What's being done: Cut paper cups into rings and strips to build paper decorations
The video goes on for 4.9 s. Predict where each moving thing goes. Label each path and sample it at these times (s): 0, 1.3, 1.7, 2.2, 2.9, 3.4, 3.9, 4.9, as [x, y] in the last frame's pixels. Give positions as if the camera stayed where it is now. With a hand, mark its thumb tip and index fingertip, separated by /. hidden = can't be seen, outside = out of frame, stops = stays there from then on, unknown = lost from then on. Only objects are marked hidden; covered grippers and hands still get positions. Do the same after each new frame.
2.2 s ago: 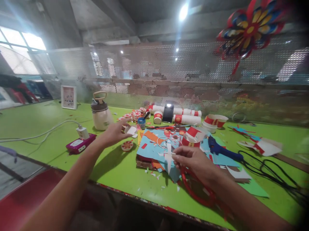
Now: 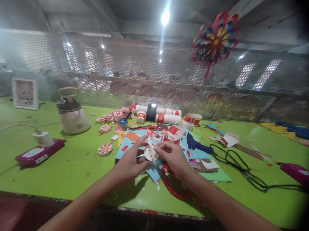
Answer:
white pointed paper strip: [152, 153] [152, 154] [153, 157] [156, 156] [134, 160] [113, 145] [118, 134] hidden
white paper disc: [151, 153] [152, 155] [154, 158] [157, 160] [134, 165] [113, 147] [115, 135] hidden
left hand: [152, 161]/[149, 136] [155, 151]/[150, 150] [155, 152]/[150, 149] [157, 152]/[151, 148] [138, 157]/[134, 150] [115, 141]/[114, 136] [116, 126]/[116, 125] [112, 133]/[108, 136]
right hand: [155, 149]/[158, 153] [155, 150]/[154, 146] [157, 148]/[157, 150] [159, 143]/[158, 150] [160, 139]/[158, 138] [160, 141]/[159, 137] [154, 151]/[156, 154] [154, 153]/[154, 158]

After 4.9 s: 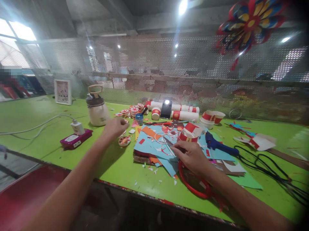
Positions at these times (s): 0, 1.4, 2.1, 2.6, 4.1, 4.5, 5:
large scissors with red and yellow handles: [187, 171] [187, 171] [187, 171] [187, 161] [271, 152] [294, 164] [253, 182]
small red paper rectangle: [142, 141] [149, 135] [146, 131] [150, 131] [149, 134] [145, 135] [146, 140]
left hand: [131, 127]/[128, 129] [149, 137]/[147, 139] [148, 131]/[145, 134] [152, 134]/[148, 134] [152, 137]/[150, 133] [150, 131]/[146, 132] [154, 136]/[150, 137]
right hand: [172, 148]/[172, 153] [173, 148]/[172, 153] [190, 131]/[190, 139] [198, 171]/[188, 162] [253, 158]/[242, 143] [266, 165]/[256, 148] [244, 187]/[232, 167]

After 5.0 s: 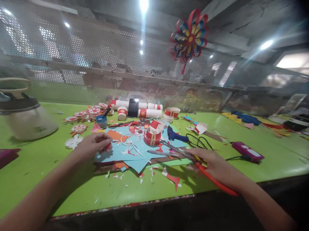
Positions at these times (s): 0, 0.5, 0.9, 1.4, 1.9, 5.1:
large scissors with red and yellow handles: [193, 160] [188, 163] [185, 162] [180, 160] [184, 164] [191, 162]
small red paper rectangle: [107, 147] [110, 149] [112, 152] [111, 152] hidden [110, 152]
left hand: [115, 141]/[112, 142] [115, 145]/[113, 144] [117, 147]/[117, 144] [115, 150]/[115, 148] [113, 151]/[115, 148] [146, 168]/[151, 163]
right hand: [188, 167]/[182, 153] [188, 170]/[179, 154] [185, 170]/[180, 155] [183, 168]/[176, 153] [187, 169]/[180, 157] [195, 166]/[186, 157]

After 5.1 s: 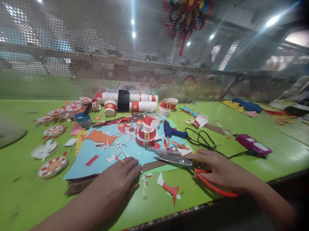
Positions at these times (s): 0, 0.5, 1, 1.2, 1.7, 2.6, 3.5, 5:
large scissors with red and yellow handles: [191, 165] [171, 160] stops
cut red and white paper cup: [147, 130] [147, 130] [147, 129] [149, 125] [150, 123] [147, 125] [155, 122] [152, 125]
red paper cup band: [145, 140] [145, 140] [145, 140] [147, 132] [144, 130] [140, 138] stops
left hand: [136, 181]/[143, 173] [132, 179]/[137, 181] unknown
right hand: [197, 172]/[186, 159] [178, 164]/[166, 153] [151, 140]/[150, 143] [156, 133]/[156, 138] [157, 129]/[156, 131] [147, 135]/[143, 133] [162, 123]/[161, 126] [155, 131]/[154, 131]

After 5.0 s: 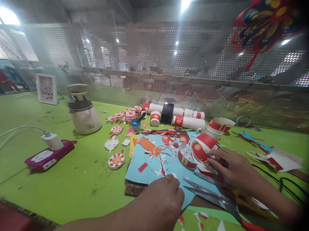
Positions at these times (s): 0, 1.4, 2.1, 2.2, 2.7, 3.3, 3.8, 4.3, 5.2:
large scissors with red and yellow handles: [229, 204] [229, 204] [229, 204] [229, 204] [229, 204] [229, 204] [229, 204] [229, 204] [235, 207]
cut red and white paper cup: [204, 147] [211, 145] [207, 148] stops
red paper cup band: [187, 159] [205, 150] [200, 159] stops
orange paper piece: [148, 145] [148, 145] [148, 145] [148, 145] [148, 145] [167, 135] [157, 131] [170, 157] [178, 159]
thin white cup rim rings: [164, 153] [164, 153] [164, 153] [164, 153] [164, 153] [175, 152] [172, 153] hidden hidden
left hand: [175, 203]/[176, 205] [173, 200]/[180, 206] [178, 216]/[185, 217] [178, 216]/[184, 216] [178, 216]/[181, 212] [177, 219]/[183, 215] [176, 215]/[181, 215] [173, 191]/[177, 193] [166, 164]/[169, 168]
right hand: [211, 158]/[208, 156] [210, 149]/[210, 154] [168, 143]/[167, 139] [167, 143]/[165, 139] [173, 152]/[164, 143] [165, 139]/[170, 140] [157, 137]/[158, 138] [233, 181]/[233, 185] outside/[256, 210]

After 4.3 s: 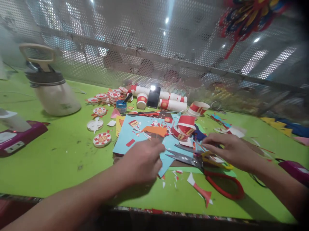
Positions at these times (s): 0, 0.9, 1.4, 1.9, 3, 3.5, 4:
large scissors with red and yellow handles: [201, 164] [201, 163] [202, 165] [215, 155] [200, 136] [208, 137] [208, 139]
orange paper piece: [155, 131] [163, 135] [163, 130] [143, 130] hidden hidden hidden
thin white cup rim rings: hidden hidden hidden [151, 138] [153, 143] [156, 142] [152, 130]
left hand: [157, 156]/[160, 157] [151, 139]/[154, 143] [166, 137]/[167, 132] [156, 124]/[154, 125] [148, 141]/[151, 143] [151, 139]/[157, 142] [154, 124]/[153, 126]
right hand: [202, 144]/[202, 148] [226, 171]/[213, 163] [232, 181]/[209, 160] [223, 165]/[214, 148] [201, 147]/[196, 131] [208, 150]/[203, 133] [207, 151]/[203, 133]

